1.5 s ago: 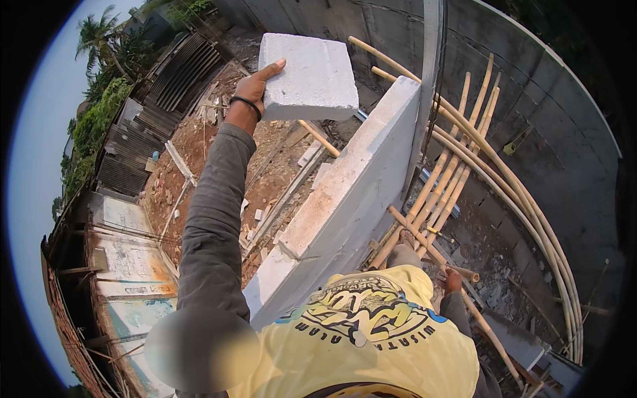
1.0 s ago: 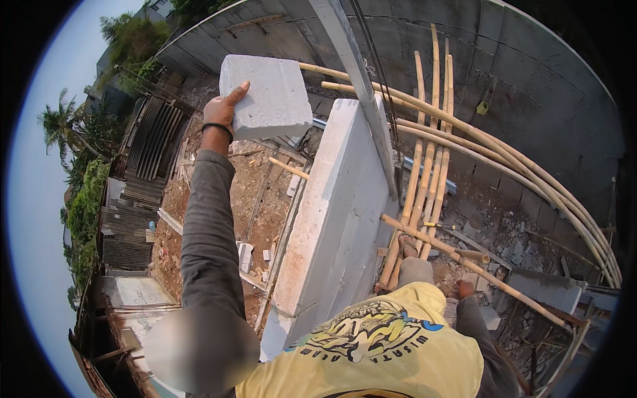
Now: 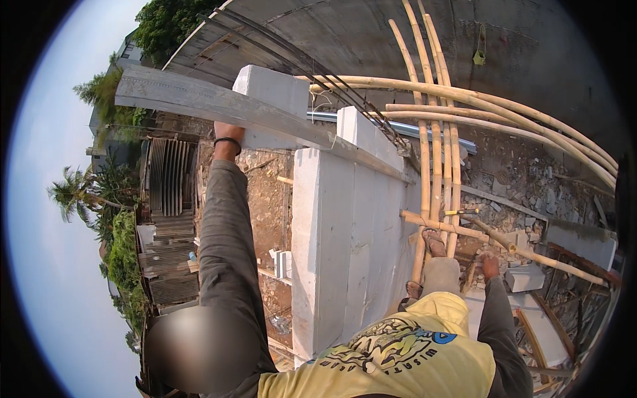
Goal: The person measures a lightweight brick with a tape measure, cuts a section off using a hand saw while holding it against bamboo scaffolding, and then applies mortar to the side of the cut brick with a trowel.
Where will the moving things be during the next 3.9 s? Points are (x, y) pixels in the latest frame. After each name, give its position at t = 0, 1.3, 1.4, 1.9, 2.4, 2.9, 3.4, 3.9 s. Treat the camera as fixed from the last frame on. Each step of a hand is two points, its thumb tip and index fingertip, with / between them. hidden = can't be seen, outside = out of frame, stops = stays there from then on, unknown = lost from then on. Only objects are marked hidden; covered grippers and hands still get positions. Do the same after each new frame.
white lightweight brick: (273, 99) (320, 114) (321, 114) (320, 113) (322, 114) (326, 113) (323, 107) (315, 105)
left hand: (249, 110)/(236, 106) (322, 115)/(306, 116) (325, 116)/(304, 117) (321, 124)/(307, 114) (326, 120)/(294, 114) (333, 113)/(307, 113) (332, 122)/(305, 113) (309, 119)/(284, 99)
right hand: (482, 255)/(479, 254) (479, 258)/(477, 259) (480, 257)/(478, 259) (479, 254)/(477, 257) (476, 263)/(474, 263) (479, 259)/(477, 259) (483, 252)/(481, 251) (493, 258)/(491, 258)

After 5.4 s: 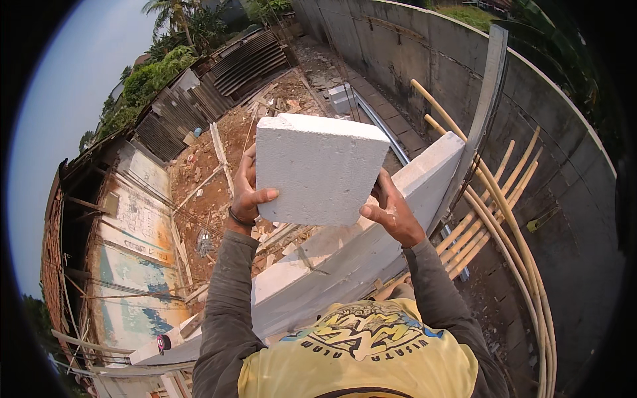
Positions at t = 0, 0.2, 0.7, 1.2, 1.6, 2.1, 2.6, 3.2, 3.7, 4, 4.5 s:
white lightweight brick: (318, 169) (306, 191) (300, 216) (284, 245) (274, 252) (264, 229) (320, 179) (285, 207) (289, 196) (297, 146) (283, 176)
left hand: (275, 191)/(265, 143) (261, 217)/(250, 161) (250, 220)/(258, 197) (259, 277)/(258, 240) (240, 279)/(247, 252) (254, 246)/(269, 213) (274, 215)/(279, 190) (276, 231)/(274, 211) (274, 229)/(275, 206) (281, 177)/(279, 164) (275, 228)/(255, 214)
right hand: (364, 208)/(374, 162) (350, 212)/(352, 172) (341, 211)/(339, 187) (318, 262)/(331, 205) (296, 287)/(305, 213) (331, 283)/(315, 205) (423, 223)/(390, 158) (508, 85)/(514, 83) (484, 76)/(483, 75) (489, 76)/(488, 77) (533, 109)/(533, 105)

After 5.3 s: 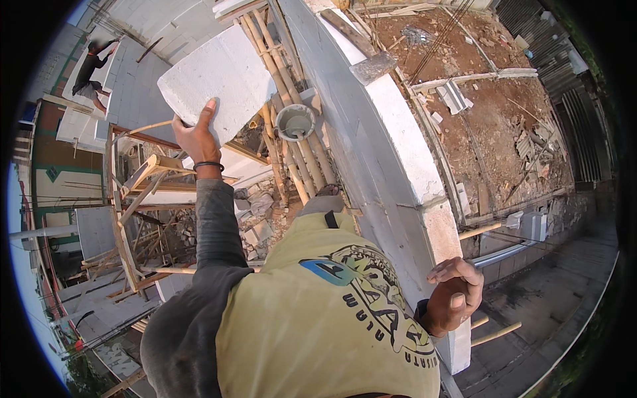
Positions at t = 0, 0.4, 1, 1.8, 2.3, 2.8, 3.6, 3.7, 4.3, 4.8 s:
white lightweight brick: (217, 88) (239, 155) (256, 125) (252, 144) (261, 189) (268, 203) (233, 115) (243, 109) (307, 155) (312, 154)
hand saw with teal handle: hidden (224, 105) (224, 105) (224, 105) (224, 105) (227, 107) (265, 72) (277, 73) (323, 131) (332, 150)
left hand: (210, 102)/(188, 103) (243, 171)/(214, 168) (253, 137)/(232, 128) (254, 155)/(232, 151) (268, 200)/(247, 203) (276, 209)/(255, 216) (232, 130)/(218, 116) (240, 124)/(229, 109) (302, 165)/(302, 148) (306, 163)/(308, 148)
right hand: (457, 301)/(460, 257) (384, 224)/(379, 201) (316, 138)/(316, 138) (297, 137)/(299, 138) (262, 109)/(264, 108) (250, 94)/(251, 89) (275, 80)/(281, 79) (285, 86)/(292, 83) (329, 147)/(337, 143) (335, 166)/(342, 165)

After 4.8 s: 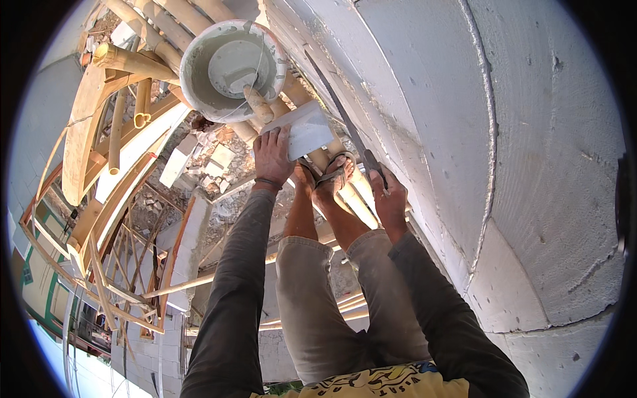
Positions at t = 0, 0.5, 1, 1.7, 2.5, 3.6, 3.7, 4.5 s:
white lightweight brick: (300, 131) (304, 124) (307, 120) (308, 125) (315, 119) (302, 121) (303, 120) (314, 117)
hand saw with teal handle: (348, 121) (347, 134) (335, 111) (329, 101) (349, 111) (342, 117) (344, 116) (352, 134)
left hand: (292, 152)/(287, 123) (297, 146)/(291, 115) (295, 141)/(289, 108) (296, 149)/(293, 116) (302, 141)/(299, 107) (293, 132)/(279, 96) (293, 132)/(279, 96) (321, 113)/(299, 101)
right hand: (373, 174)/(381, 161) (365, 173)/(371, 162) (351, 148)/(354, 137) (348, 141)/(351, 132) (371, 157)/(373, 151) (366, 159)/(371, 149) (367, 159)/(371, 150) (379, 154)/(376, 154)

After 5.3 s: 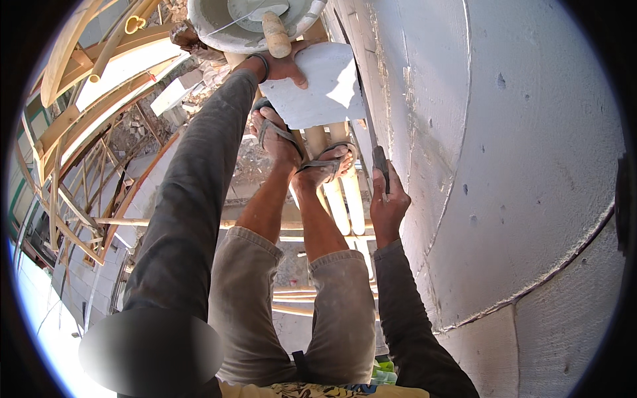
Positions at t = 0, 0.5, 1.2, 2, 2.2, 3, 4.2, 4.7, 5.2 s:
white lightweight brick: (315, 87) (323, 85) (314, 89) (321, 89) (313, 89) (305, 91) (324, 112) (309, 115) (323, 112)
hand saw with teal handle: (368, 111) (369, 95) (367, 114) (369, 100) (362, 107) (355, 108) (363, 94) (355, 95) (360, 88)
left hand: (306, 87)/(318, 45) (305, 89)/(316, 51) (302, 88)/(313, 50) (300, 91)/(310, 52) (298, 90)/(307, 52) (289, 89)/(298, 53) (308, 140)/(318, 100) (305, 139)/(313, 104) (310, 139)/(318, 100)
right hand: (379, 169)/(390, 159) (379, 159)/(389, 150) (380, 166)/(388, 155) (377, 159)/(384, 152) (376, 157)/(383, 149) (370, 153)/(376, 143) (368, 157)/(377, 146) (367, 154)/(374, 142) (366, 138)/(375, 128)

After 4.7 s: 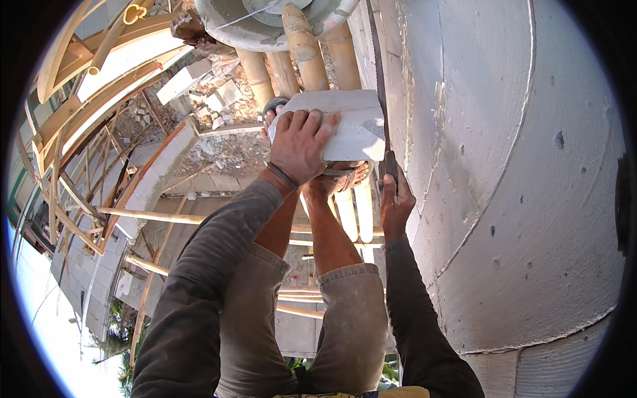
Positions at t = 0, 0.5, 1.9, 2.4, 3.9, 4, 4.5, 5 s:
white lightweight brick: (333, 124) (349, 122) (344, 111) (335, 119) (343, 119) (336, 138) (335, 142) (345, 114)
hand saw with teal handle: (383, 104) (388, 97) (388, 144) (382, 112) (409, 127) (410, 137) (409, 164) (411, 153)
left hand: (326, 149)/(339, 112) (331, 149)/(345, 109) (323, 130)/(338, 81) (320, 144)/(335, 100) (321, 134)/(323, 82) (314, 139)/(321, 95) (313, 119)/(332, 103) (319, 116)/(342, 71)
right hand: (391, 170)/(398, 157) (391, 153)/(400, 141) (387, 203)/(402, 185) (385, 176)/(393, 162) (408, 199)/(417, 187) (409, 215)/(418, 201) (409, 255)/(415, 240) (409, 238)/(413, 223)

